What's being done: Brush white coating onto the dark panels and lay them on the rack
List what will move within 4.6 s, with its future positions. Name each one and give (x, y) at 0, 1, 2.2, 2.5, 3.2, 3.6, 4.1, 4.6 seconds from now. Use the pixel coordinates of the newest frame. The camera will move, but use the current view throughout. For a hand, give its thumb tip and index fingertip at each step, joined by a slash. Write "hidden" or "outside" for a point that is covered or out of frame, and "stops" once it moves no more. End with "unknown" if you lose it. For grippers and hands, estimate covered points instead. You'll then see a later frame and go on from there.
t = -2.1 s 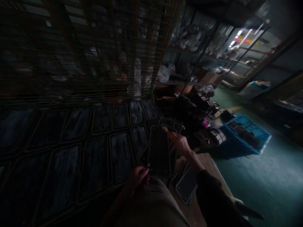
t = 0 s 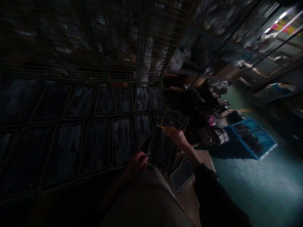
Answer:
orange-handled brush: (167, 129) (164, 159) (169, 126) (180, 121) (185, 135) (174, 166) (166, 157) (189, 148)
dark rectangular panel: (160, 147) (162, 141) (164, 144) (165, 142) (168, 142) (169, 145) stops
left hand: (149, 157)/(146, 159) (149, 157)/(147, 160) (151, 156)/(149, 159) (151, 156)/(149, 159) (153, 157)/(150, 159) (153, 157)/(151, 159) (152, 156)/(150, 158) (153, 156)/(154, 152)
right hand: (169, 131)/(165, 128) (173, 157)/(168, 159) (174, 124)/(171, 124) (183, 123)/(180, 121) (189, 139)/(186, 137) (181, 166)/(177, 167) (176, 158)/(172, 159) (183, 159)/(181, 152)

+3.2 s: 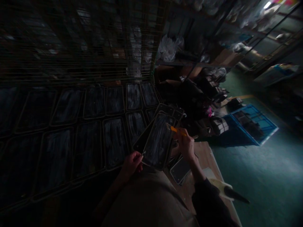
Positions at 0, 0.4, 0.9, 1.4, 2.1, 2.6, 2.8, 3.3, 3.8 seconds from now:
orange-handled brush: (176, 131) (164, 163) (156, 155) (181, 143) (177, 143) (178, 146) (178, 146) (179, 147) (180, 149)
left hand: (144, 156)/(142, 158) (144, 155)/(142, 158) (143, 155)/(142, 157) (144, 155)/(146, 151) (142, 150)/(142, 152) (136, 153)/(136, 153) (134, 154)/(132, 155) (127, 160)/(127, 166) (131, 166)/(130, 171)
right hand: (179, 134)/(177, 132) (171, 164)/(168, 165) (166, 155)/(163, 156) (175, 155)/(173, 148) (171, 154)/(170, 148) (172, 158)/(171, 150) (172, 159)/(170, 151) (172, 160)/(170, 152) (172, 162)/(171, 155)

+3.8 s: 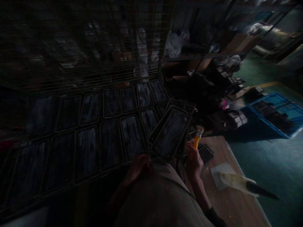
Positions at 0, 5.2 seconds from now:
orange-handled brush: (196, 139) (244, 187)
right hand: (189, 152)/(188, 145) (249, 188)/(242, 186)

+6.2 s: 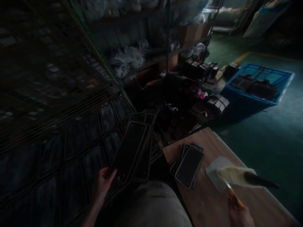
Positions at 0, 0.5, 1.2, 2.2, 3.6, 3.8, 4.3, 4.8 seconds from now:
orange-handled brush: (233, 194) (146, 147) (124, 140) (119, 142) (120, 147) (121, 134) (117, 143) (117, 171)
dark rectangular panel: (128, 150) (124, 155) (120, 156) (119, 155) (122, 153) (122, 154) (124, 153) (121, 154)
left hand: (117, 169)/(110, 169) (108, 172)/(109, 173) (107, 176)/(110, 175) (105, 176)/(109, 175) (106, 174)/(112, 172) (107, 174)/(112, 172) (107, 175)/(112, 173) (106, 176)/(111, 174)
right hand: (243, 198)/(239, 193) (153, 153)/(154, 146) (125, 147)/(126, 143) (119, 146)/(122, 142) (122, 151)/(126, 147) (122, 139)/(123, 135) (120, 145)/(121, 143) (119, 181)/(119, 176)

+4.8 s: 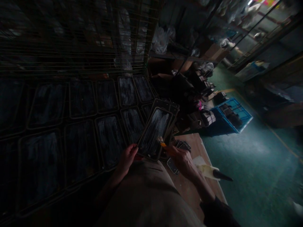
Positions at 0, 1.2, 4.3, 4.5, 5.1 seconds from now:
orange-handled brush: (164, 145) (160, 139) (176, 129) (176, 122) (168, 139)
dark rectangular panel: (154, 132) (155, 133) (40, 101) stops
left hand: (139, 148)/(139, 146) (138, 148)/(139, 147) (59, 123)/(57, 122) (125, 142)/(124, 140) (141, 144)/(135, 144)
right hand: (170, 154)/(165, 150) (167, 141)/(163, 140) (179, 139)/(177, 133) (179, 130)/(177, 125) (171, 148)/(168, 144)

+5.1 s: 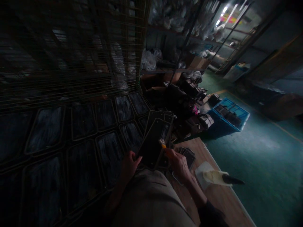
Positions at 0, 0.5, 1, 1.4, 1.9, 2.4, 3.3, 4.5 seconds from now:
orange-handled brush: (164, 147) (166, 135) (153, 166) (158, 139) (153, 143) (161, 123) (165, 127) (147, 165)
right hand: (168, 156)/(165, 152) (169, 141)/(166, 139) (162, 172)/(157, 169) (165, 141)/(162, 139) (160, 139)/(158, 140) (165, 128)/(163, 125) (169, 131)/(165, 129) (156, 173)/(152, 171)

